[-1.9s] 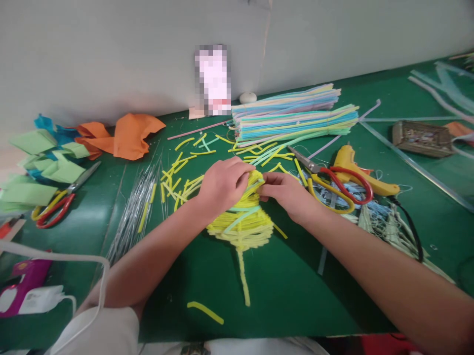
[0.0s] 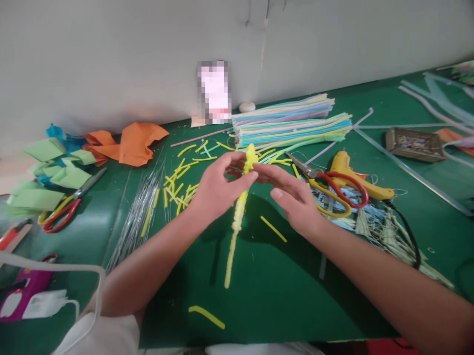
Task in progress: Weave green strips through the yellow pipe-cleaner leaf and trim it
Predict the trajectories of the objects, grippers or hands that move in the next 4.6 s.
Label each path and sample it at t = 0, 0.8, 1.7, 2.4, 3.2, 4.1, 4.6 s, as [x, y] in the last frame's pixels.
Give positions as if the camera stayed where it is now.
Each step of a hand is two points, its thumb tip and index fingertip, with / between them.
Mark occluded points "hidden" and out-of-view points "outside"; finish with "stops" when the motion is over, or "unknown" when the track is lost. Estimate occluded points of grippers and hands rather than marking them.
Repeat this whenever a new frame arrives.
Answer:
yellow pipe-cleaner leaf: [244, 192] [257, 183] [260, 180] [254, 183] [251, 190] stops
short mint green pipe cleaner: [261, 192] [259, 184] [259, 177] [253, 175] [249, 184] stops
left hand: [255, 175]/[250, 161] [248, 175]/[257, 168] [248, 176]/[247, 177] [238, 168]/[236, 172] [252, 188]/[251, 184] [253, 183]/[253, 185] [254, 189]/[251, 185]
right hand: [271, 191]/[256, 170] [268, 173]/[263, 176] [275, 169]/[271, 171] [267, 176]/[266, 173] [264, 181]/[268, 167] [261, 187]/[266, 171] [262, 185]/[265, 170]

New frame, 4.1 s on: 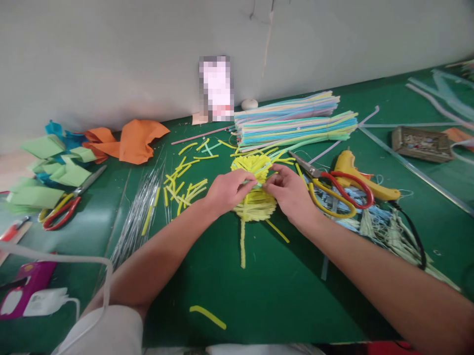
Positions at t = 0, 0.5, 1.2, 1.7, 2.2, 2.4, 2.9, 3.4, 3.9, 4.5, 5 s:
red and yellow handled scissors: [333, 186] [333, 186] [333, 186] [325, 182] [342, 190] [333, 207] [307, 208] [302, 205] [297, 203] stops
left hand: [255, 183]/[255, 184] [257, 188]/[253, 184] [258, 185]/[258, 183] [261, 187]/[260, 184] [263, 183]/[260, 183] [263, 182]/[259, 182] [266, 182]/[257, 180] [266, 184]/[258, 183] [266, 184]/[258, 183] [264, 182]/[260, 183] [260, 176]/[256, 178]
right hand: [263, 186]/[268, 170] [264, 185]/[268, 169] [277, 179]/[280, 160] [329, 193]/[333, 181] [353, 206]/[358, 178] [336, 225]/[342, 194] [312, 216]/[315, 194] [306, 216]/[308, 192] [301, 213]/[303, 189] [297, 213]/[301, 190] [297, 216]/[300, 192]

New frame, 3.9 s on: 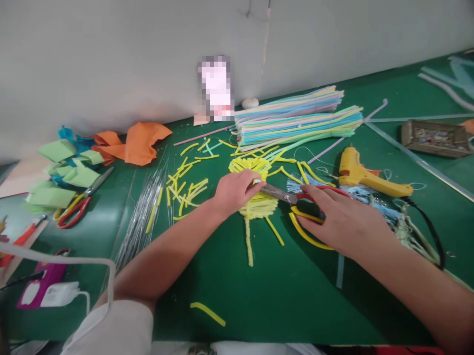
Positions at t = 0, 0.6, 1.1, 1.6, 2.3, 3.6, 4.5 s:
yellow pipe-cleaner leaf: [255, 195] [255, 195] [254, 194] [254, 194] [254, 194] [251, 190] [254, 183]
red and yellow handled scissors: [298, 202] [296, 203] [295, 203] [292, 202] [291, 202] [336, 190] [336, 190]
left hand: [265, 183]/[258, 182] [263, 181]/[259, 182] [259, 175]/[256, 178] [261, 180]/[260, 181] [260, 179]/[257, 182] [237, 164]/[239, 166] [252, 169]/[249, 173]
right hand: [301, 212]/[304, 188] [298, 212]/[302, 189] [298, 215]/[301, 191] [295, 213]/[297, 191] [295, 213]/[294, 194] [261, 182]/[265, 187] [277, 164]/[277, 169]

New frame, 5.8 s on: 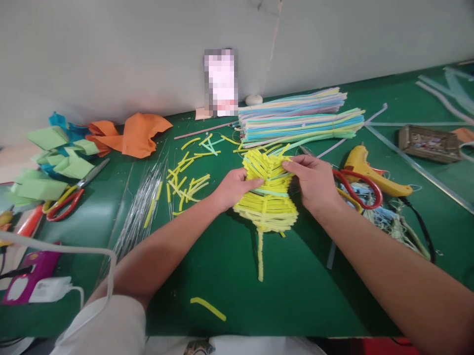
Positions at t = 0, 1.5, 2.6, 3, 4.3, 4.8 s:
yellow pipe-cleaner leaf: [266, 192] [290, 168] [276, 174] [265, 171] [262, 173] [264, 175]
short mint green pipe cleaner: [268, 193] [293, 162] [277, 173] [266, 169] [262, 172] [262, 175]
right hand: [281, 162]/[288, 163] [312, 149]/[294, 145] [300, 153]/[291, 155] [282, 162]/[279, 166] [272, 172]/[276, 178] [266, 175]/[264, 173]

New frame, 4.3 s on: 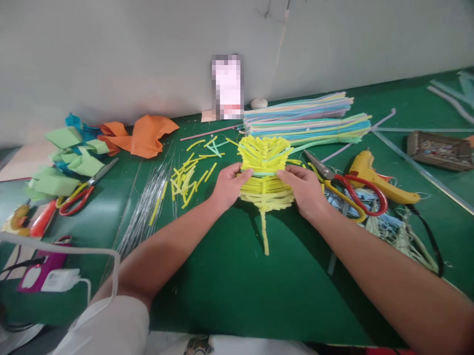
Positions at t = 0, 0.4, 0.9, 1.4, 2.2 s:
yellow pipe-cleaner leaf: [264, 176] [267, 178] [269, 173] [251, 161] [269, 175]
short mint green pipe cleaner: [264, 175] [264, 178] [264, 171] [256, 162] [268, 175]
left hand: [255, 171]/[252, 175] [262, 178]/[261, 175] [253, 167]/[251, 177] [274, 180]/[277, 197] [253, 169]/[249, 175]
right hand: [274, 175]/[279, 181] [269, 178]/[267, 176] [278, 170]/[273, 171] unknown

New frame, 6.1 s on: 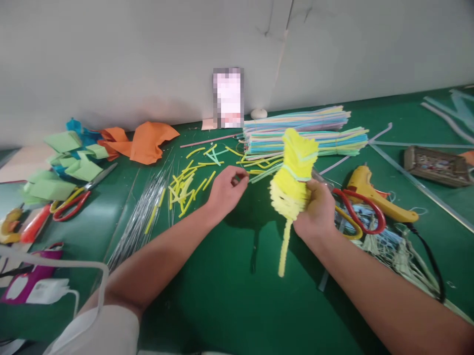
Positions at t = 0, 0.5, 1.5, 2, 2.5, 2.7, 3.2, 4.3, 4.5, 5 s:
yellow pipe-cleaner leaf: [294, 176] [302, 175] [279, 173] stops
short mint green pipe cleaner: [295, 175] [304, 174] [285, 173] [278, 174] stops
long mint green pipe cleaner: [276, 169] [281, 166] [253, 171] [237, 174] [216, 134] [215, 140] [206, 140] [203, 134] [196, 130] [216, 150]
right hand: [305, 183]/[301, 177] [310, 184]/[307, 179] [303, 179]/[298, 178] [298, 178]/[296, 178] [295, 180]/[294, 179] stops

